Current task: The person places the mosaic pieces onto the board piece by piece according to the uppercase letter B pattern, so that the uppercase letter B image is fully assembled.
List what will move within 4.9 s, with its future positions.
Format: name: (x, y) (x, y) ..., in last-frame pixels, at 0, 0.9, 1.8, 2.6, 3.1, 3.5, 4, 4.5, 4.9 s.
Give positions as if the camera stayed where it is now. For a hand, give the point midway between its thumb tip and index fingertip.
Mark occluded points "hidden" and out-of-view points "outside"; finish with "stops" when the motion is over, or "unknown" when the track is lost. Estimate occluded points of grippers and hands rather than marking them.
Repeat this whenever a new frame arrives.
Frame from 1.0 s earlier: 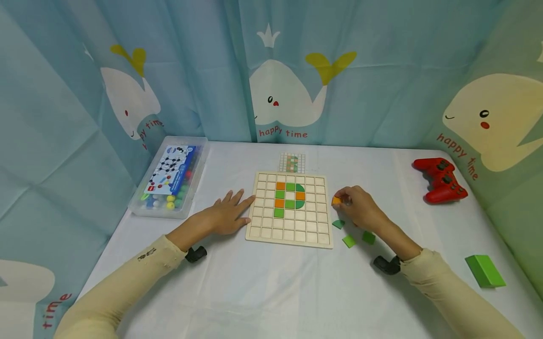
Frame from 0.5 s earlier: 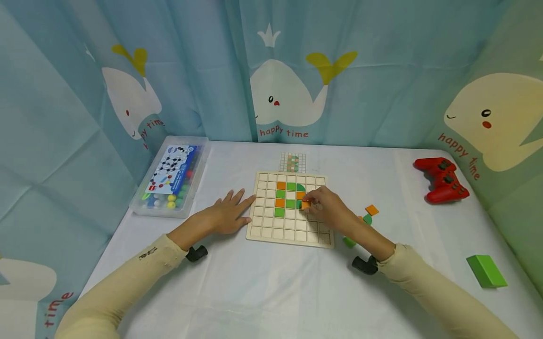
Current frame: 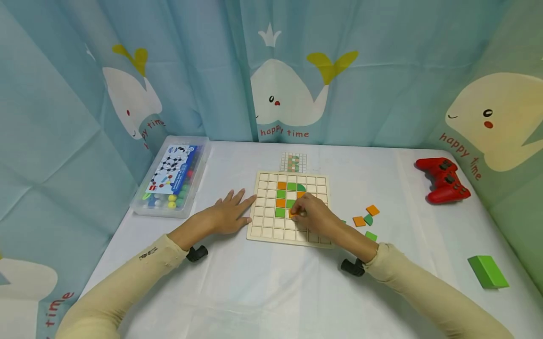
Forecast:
teal quarter-circle tile: (368, 219) (368, 219) (363, 212) (339, 205) (302, 214) stops
right hand: (304, 217) (324, 211) (375, 215) (349, 208) (312, 217) (310, 217) (317, 215) (375, 198) (380, 204)

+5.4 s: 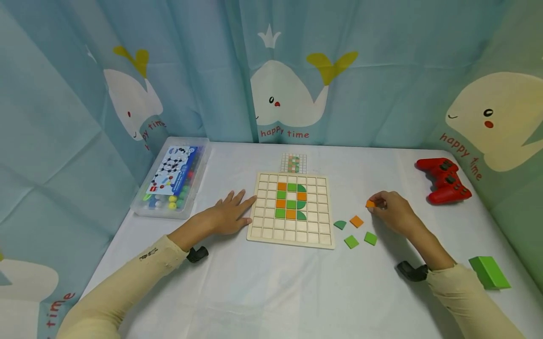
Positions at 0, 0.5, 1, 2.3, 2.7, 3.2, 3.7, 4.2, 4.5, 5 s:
orange square tile: (371, 204) (341, 201) (290, 217) (279, 223) stops
green square tile: (371, 239) (371, 239) (371, 239) (371, 239) (371, 239) (371, 239) (371, 237) (363, 230) (333, 224) (303, 224)
right hand: (381, 206) (352, 203) (301, 218) (298, 222) (350, 209) (377, 229) (380, 239) (374, 232) (343, 226) (315, 228)

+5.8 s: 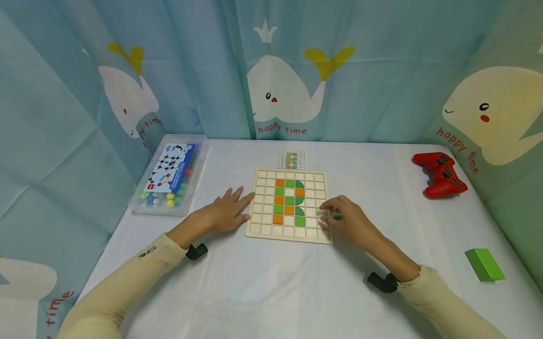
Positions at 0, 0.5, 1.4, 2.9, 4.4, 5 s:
green square tile: hidden (348, 235) (334, 227) (277, 230) stops
orange square tile: (354, 216) (354, 216) (354, 216) (354, 216) (355, 215) (312, 220)
right hand: (332, 215) (358, 234) (346, 228) (306, 225) (369, 217) (325, 221)

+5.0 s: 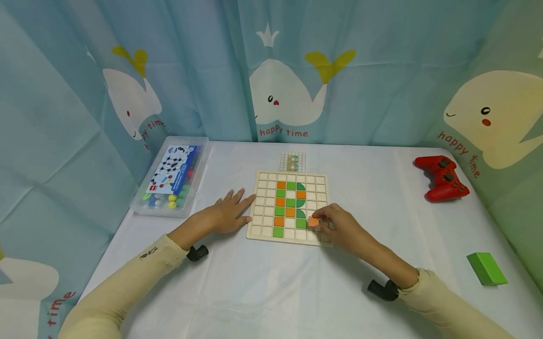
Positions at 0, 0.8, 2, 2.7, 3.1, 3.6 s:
orange square tile: (313, 222) (289, 233) stops
right hand: (326, 223) (302, 238) (351, 223) stops

